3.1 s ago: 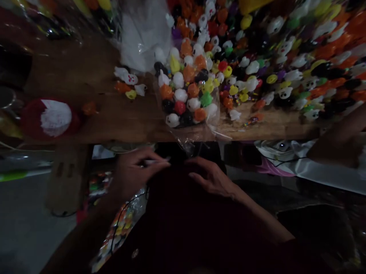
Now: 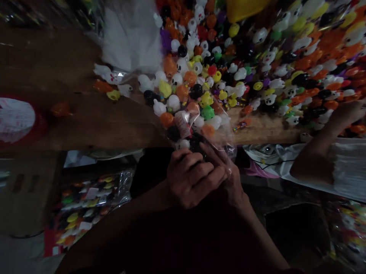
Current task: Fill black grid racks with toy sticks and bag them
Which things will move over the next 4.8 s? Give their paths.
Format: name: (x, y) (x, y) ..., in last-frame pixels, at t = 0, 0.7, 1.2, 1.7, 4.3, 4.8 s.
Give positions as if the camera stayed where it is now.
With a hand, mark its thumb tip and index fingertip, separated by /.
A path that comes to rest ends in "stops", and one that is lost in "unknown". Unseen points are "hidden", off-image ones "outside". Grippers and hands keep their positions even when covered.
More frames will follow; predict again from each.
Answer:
small white paper label: (184, 122) (191, 117) (190, 119) (190, 120) hidden outside
left hand: (219, 173)/(223, 171) (219, 179)/(226, 177) (220, 182)/(227, 181) (219, 181)/(220, 181) unknown
right hand: (203, 168)/(197, 149) (199, 139)/(190, 125) (201, 148)/(190, 127) (250, 155)/(262, 133) unknown

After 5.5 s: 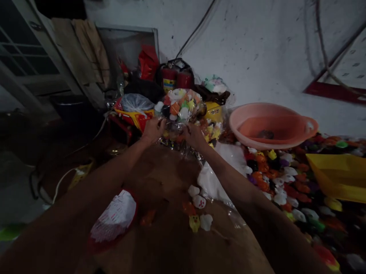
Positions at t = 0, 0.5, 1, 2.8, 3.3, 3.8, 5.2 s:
clear bag of racked toy sticks: (178, 110) (178, 111) (187, 125) hidden hidden hidden hidden
left hand: (165, 120)/(164, 125) (161, 118)/(159, 125) (151, 188)/(150, 179) outside/(190, 234) unknown
right hand: (184, 125)/(183, 131) (191, 123)/(196, 128) outside (188, 257)/(186, 236) (286, 265)/(275, 238) outside outside

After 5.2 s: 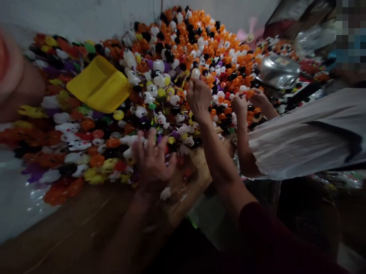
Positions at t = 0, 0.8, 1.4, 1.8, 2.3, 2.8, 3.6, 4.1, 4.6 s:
white-headed toy stick: hidden hidden hidden hidden hidden hidden (165, 154) (176, 100) (128, 57)
left hand: (171, 153)/(167, 137) (172, 150)/(175, 145) (160, 144)/(164, 142) (154, 139)/(156, 139) (156, 142)/(155, 138) (149, 147)/(157, 139) (153, 177)/(157, 168) (146, 169)/(145, 155) (143, 169)/(147, 163)
right hand: (193, 84)/(193, 87) (194, 135)/(198, 125) (182, 147)/(184, 139) (169, 141)/(172, 134) (185, 146)/(182, 144) (180, 184)/(175, 179) (175, 163)/(172, 166) (171, 105)/(172, 111) (139, 70)/(139, 74)

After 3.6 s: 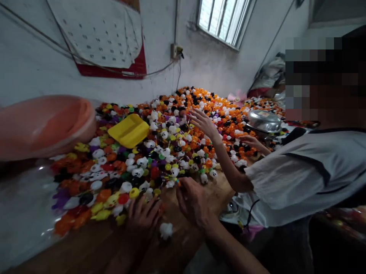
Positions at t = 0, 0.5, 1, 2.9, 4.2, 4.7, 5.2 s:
white-headed toy stick: (170, 183) (181, 142) (153, 116) hidden hidden hidden hidden
left hand: (155, 211)/(160, 201) (150, 201)/(152, 186) (148, 200)/(152, 194) unknown
right hand: (178, 193)/(175, 195) (178, 145)/(179, 149) (158, 122)/(158, 124) unknown

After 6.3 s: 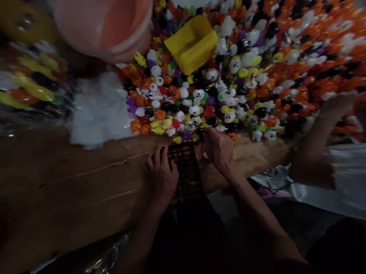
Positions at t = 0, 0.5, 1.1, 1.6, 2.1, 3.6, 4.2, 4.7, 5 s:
black grid rack: (184, 172) (181, 177) (181, 177) (181, 177) (180, 179) (205, 174) (200, 174) (207, 172) (207, 171)
black round-headed toy stick: hidden hidden hidden (184, 149) hidden (189, 144) (198, 148) (187, 142) (183, 142)
left hand: (171, 162)/(168, 148) (175, 136)/(174, 127) (174, 133)/(170, 130) (166, 133)/(159, 124) (171, 165)/(173, 160) (184, 159)/(181, 154) (178, 158)/(177, 155) stops
right hand: (207, 135)/(203, 137) (215, 137)/(212, 138) (207, 142)/(206, 141) (197, 163)/(194, 161) unknown

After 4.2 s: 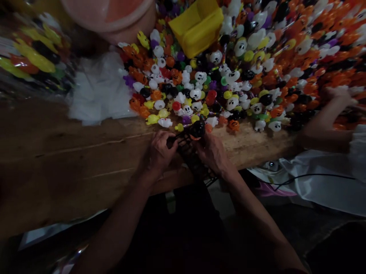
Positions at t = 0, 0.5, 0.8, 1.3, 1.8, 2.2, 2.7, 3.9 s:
black grid rack: (197, 158) (205, 156) (205, 155) (204, 152) (204, 152) (203, 157) stops
black round-headed toy stick: (197, 129) (186, 120) (182, 122) (177, 130) (173, 135) (174, 131) (172, 139) (174, 135)
red-headed toy stick: (211, 97) (211, 97) (211, 97) (211, 97) (211, 97) (211, 97) (209, 85) hidden
right hand: (194, 140)/(192, 138) (176, 132)/(176, 137) (173, 132)/(174, 137) (172, 134)/(176, 140) (173, 139)/(174, 141) (223, 118)/(217, 118) (210, 95)/(210, 97) (200, 99)/(200, 89)

